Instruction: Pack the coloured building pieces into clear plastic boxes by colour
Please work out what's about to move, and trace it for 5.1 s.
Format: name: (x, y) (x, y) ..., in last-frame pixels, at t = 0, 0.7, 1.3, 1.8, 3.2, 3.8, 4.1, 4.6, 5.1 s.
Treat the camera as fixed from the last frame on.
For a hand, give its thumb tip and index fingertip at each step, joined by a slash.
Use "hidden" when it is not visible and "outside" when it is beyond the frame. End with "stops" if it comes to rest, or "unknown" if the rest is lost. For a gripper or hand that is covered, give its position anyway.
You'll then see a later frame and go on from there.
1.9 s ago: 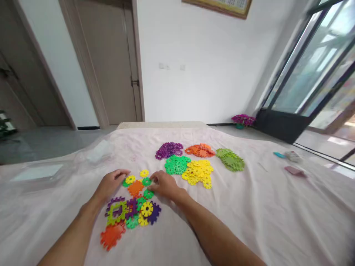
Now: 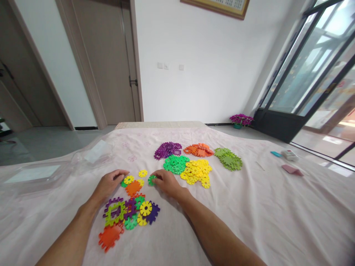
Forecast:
yellow snowflake disc: (143, 174) (143, 174) (165, 167) (182, 162) hidden hidden hidden hidden hidden
yellow snowflake disc: (140, 183) (140, 183) (140, 183) (140, 183) (140, 183) (140, 183) (143, 185) (149, 188) (169, 173)
yellow snowflake disc: (129, 180) (133, 180) (137, 182) stops
left hand: (125, 175)/(128, 173) (135, 181)/(138, 172) (135, 174)/(138, 171) (134, 176)/(138, 174) (134, 178)/(138, 176) (135, 178)/(139, 176) (137, 178)/(139, 176) (136, 177)/(137, 177) (134, 177)/(137, 176)
right hand: (154, 181)/(150, 179) (157, 178)/(151, 172) (152, 182)/(148, 183) (185, 159)/(180, 158) (191, 178)/(190, 168) (178, 170)/(173, 170) (149, 190)/(140, 185) (151, 192)/(146, 185) (171, 169)/(166, 170)

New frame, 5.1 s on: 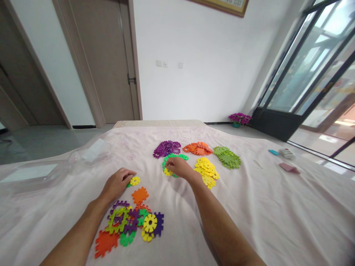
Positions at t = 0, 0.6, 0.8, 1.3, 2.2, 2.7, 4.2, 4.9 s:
solid orange square piece: (140, 196) (140, 196) (140, 196) (140, 196) (140, 196) (140, 196) (148, 175) (148, 178)
orange square frame piece: (144, 209) (144, 209) (144, 209) (144, 209) (144, 209) (144, 209) (155, 189) (154, 187)
yellow snowflake disc: (150, 223) (150, 223) (150, 223) (150, 223) (150, 223) (150, 223) (155, 179) (159, 188)
solid dark purple square piece: (158, 225) (158, 225) (158, 225) (158, 225) (158, 225) (158, 225) (159, 173) (167, 153)
purple square grid piece: (132, 221) (132, 221) (132, 221) (132, 221) (132, 221) (132, 221) (145, 187) (145, 196)
lime green square frame piece: (118, 220) (118, 220) (118, 220) (118, 220) (118, 220) (118, 220) (138, 186) (133, 191)
left hand: (132, 175)/(136, 175) (132, 175)/(135, 173) (132, 174)/(136, 171) (132, 176)/(137, 174) (132, 176)/(136, 174) (127, 172)/(128, 165) (147, 199)/(148, 176) (129, 176)/(131, 172)
right hand: (170, 168)/(165, 168) (169, 164)/(164, 165) (147, 179)/(141, 175) (140, 185)/(138, 180) (189, 162)/(188, 164) (137, 184)/(137, 178) (160, 182)/(153, 171) (164, 165)/(165, 160)

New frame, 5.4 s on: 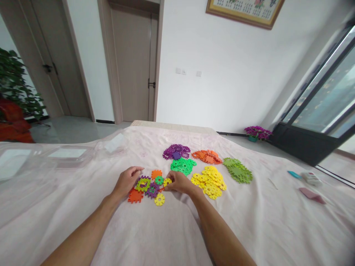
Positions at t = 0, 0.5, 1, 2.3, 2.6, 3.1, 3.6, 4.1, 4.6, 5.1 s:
solid orange square piece: (157, 174) (157, 174) (157, 174) (157, 174) (157, 174) (157, 174) (157, 174) (157, 177) (166, 178) (203, 155)
orange square frame piece: (161, 185) (161, 185) (161, 185) (162, 185) (163, 183) (181, 169) (196, 156) hidden hidden hidden
yellow snowflake disc: (168, 183) (183, 165) hidden hidden hidden hidden hidden hidden hidden hidden
left hand: (141, 172)/(143, 170) (142, 172)/(144, 170) (142, 172)/(145, 171) (145, 174)/(149, 171) (151, 182)/(156, 176) (151, 183)/(155, 176) (150, 182)/(154, 175) (148, 183)/(152, 180) (149, 178)/(151, 179) (147, 175)/(150, 177)
right hand: (165, 190)/(167, 183) (181, 165)/(181, 165) (209, 166)/(205, 166) (163, 189)/(164, 181) (162, 194)/(164, 181) (184, 169)/(185, 170) (186, 166)/(184, 162) (158, 183)/(158, 176) (168, 178)/(166, 172) (195, 159)/(199, 156)

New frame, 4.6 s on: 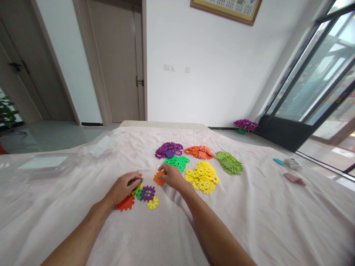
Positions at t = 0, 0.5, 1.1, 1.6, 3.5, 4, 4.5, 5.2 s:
solid orange square piece: (159, 178) (195, 151) hidden hidden hidden hidden hidden hidden
green snowflake disc: (140, 194) (140, 194) (140, 194) (140, 194) (145, 193) hidden hidden (146, 187)
lime green square frame piece: (135, 187) (135, 187) (135, 187) (135, 187) (138, 186) (145, 179) (144, 178) (144, 175)
purple square frame piece: hidden hidden hidden hidden (140, 183) (148, 176) stops
solid red-orange square piece: (125, 202) (125, 202) (125, 202) (125, 202) (135, 200) (145, 190) (142, 191) (140, 185)
left hand: (140, 180)/(143, 180) (138, 178)/(142, 179) (138, 178)/(142, 178) (138, 178)/(142, 179) (131, 200)/(139, 182) (144, 184)/(147, 175) (140, 181)/(143, 176) (134, 183)/(142, 176)
right hand: (161, 177)/(159, 172) (188, 155)/(191, 152) (150, 199)/(152, 186) (168, 162)/(170, 158) (152, 199)/(152, 189) (154, 191)/(151, 185) (148, 195)/(149, 186) (147, 191)/(147, 183)

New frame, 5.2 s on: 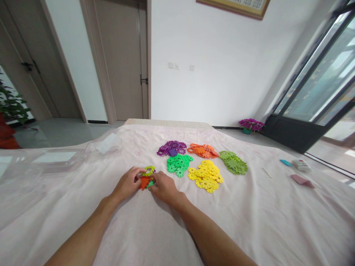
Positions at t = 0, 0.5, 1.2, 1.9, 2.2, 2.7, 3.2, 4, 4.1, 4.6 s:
green snowflake disc: (151, 183) (167, 165) hidden hidden hidden hidden hidden hidden hidden hidden
lime green square frame piece: (148, 171) (149, 173) (154, 174) (223, 150) (234, 158) stops
purple square frame piece: (151, 173) (150, 170) (153, 170) (153, 173) (153, 173) (156, 177) (161, 170) hidden hidden hidden
solid red-orange square piece: (145, 182) (145, 182) (148, 186) (147, 185) (147, 183) (146, 184) (146, 184) (145, 179) (147, 179) (165, 169)
left hand: (139, 180)/(147, 173) (141, 181)/(147, 175) (150, 179)/(153, 176) (147, 178)/(150, 176) (150, 183)/(151, 174) (151, 187)/(154, 178) (151, 190)/(154, 172) (150, 183)/(150, 165) (150, 182)/(149, 164) (149, 180)/(153, 174)
right hand: (151, 187)/(151, 180) (171, 168)/(169, 169) (157, 175)/(158, 172) (221, 153)/(225, 156) (204, 152)/(206, 150) (155, 187)/(155, 176) (167, 168)/(167, 175) (156, 182)/(153, 173) (153, 184)/(150, 176) (168, 166)/(168, 168)

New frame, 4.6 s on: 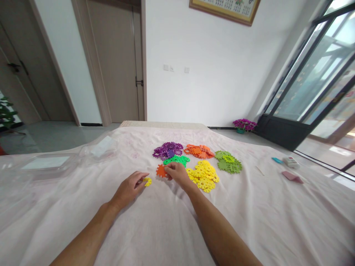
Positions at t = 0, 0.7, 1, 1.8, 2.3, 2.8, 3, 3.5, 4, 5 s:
yellow snowflake disc: (148, 181) (149, 184) (148, 186) (174, 171) (174, 171) hidden hidden hidden hidden hidden
right hand: (165, 168)/(166, 170) (154, 182)/(154, 180) (147, 189)/(149, 183) (179, 162)/(176, 160) (162, 180)/(156, 181) (162, 177)/(160, 176) stops

